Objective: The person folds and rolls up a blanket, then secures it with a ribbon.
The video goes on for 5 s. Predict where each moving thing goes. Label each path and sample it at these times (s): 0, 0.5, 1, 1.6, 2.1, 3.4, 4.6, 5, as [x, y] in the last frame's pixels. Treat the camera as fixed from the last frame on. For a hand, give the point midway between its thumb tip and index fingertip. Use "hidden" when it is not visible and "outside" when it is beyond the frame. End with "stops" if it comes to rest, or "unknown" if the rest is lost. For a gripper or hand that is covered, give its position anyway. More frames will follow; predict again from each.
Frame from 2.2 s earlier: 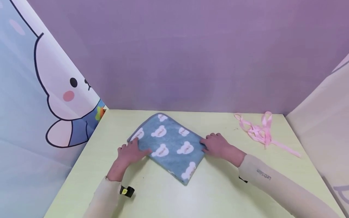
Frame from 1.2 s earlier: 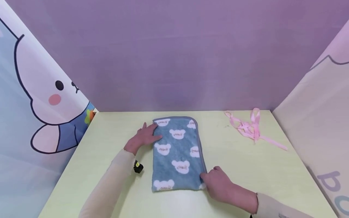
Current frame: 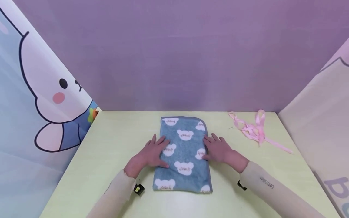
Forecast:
blue bear-print blanket: [184, 154] [184, 154] [183, 155] [184, 154] [184, 150] [185, 146] [185, 152] [185, 151]
left hand: [168, 153] [166, 164] [161, 182] [159, 184] [160, 171] [169, 165] [162, 157] [162, 151]
right hand: [201, 147] [198, 134] [203, 172] [204, 186] [209, 170] [197, 167] [207, 159] [205, 156]

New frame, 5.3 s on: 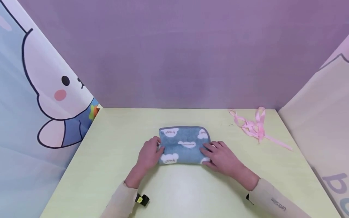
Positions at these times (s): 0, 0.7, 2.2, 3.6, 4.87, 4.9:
blue bear-print blanket: [185, 146] [186, 145] [186, 148] [175, 146] [191, 157] [192, 157]
left hand: [162, 147] [168, 152] [176, 153] [178, 142] [196, 155] [196, 155]
right hand: [201, 157] [204, 153] [192, 150] [186, 163] [196, 179] [197, 179]

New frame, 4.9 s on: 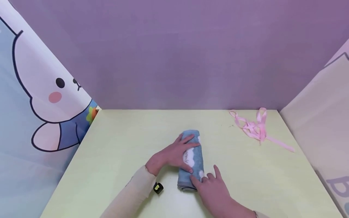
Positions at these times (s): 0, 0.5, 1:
right hand: [195, 184] [212, 180] unknown

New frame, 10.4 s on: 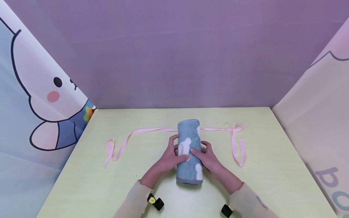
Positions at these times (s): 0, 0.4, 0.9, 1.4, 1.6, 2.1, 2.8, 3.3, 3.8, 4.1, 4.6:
blue bear-print blanket: [190, 151] [191, 138] [190, 131] [190, 132] [189, 131] [190, 130] [191, 137] [191, 147] stops
pink ribbon: [173, 130] [173, 130] [173, 130] [173, 130] [173, 130] [173, 130] [161, 130] [161, 138] [162, 142] [176, 150] [176, 150]
left hand: [184, 145] [184, 132] [183, 126] [183, 127] [183, 127] [186, 129] [187, 138] [187, 149] [184, 150] [152, 146] [117, 161]
right hand: [195, 146] [196, 132] [195, 126] [195, 126] [192, 127] [191, 128] [193, 137] [194, 148] [198, 149] [228, 149] [246, 156]

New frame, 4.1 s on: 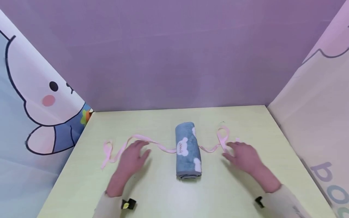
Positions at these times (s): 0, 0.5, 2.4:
pink ribbon: [172, 151] [173, 151] [204, 147]
left hand: [148, 147] [114, 163] [155, 152]
right hand: [224, 148] [242, 155] [300, 62]

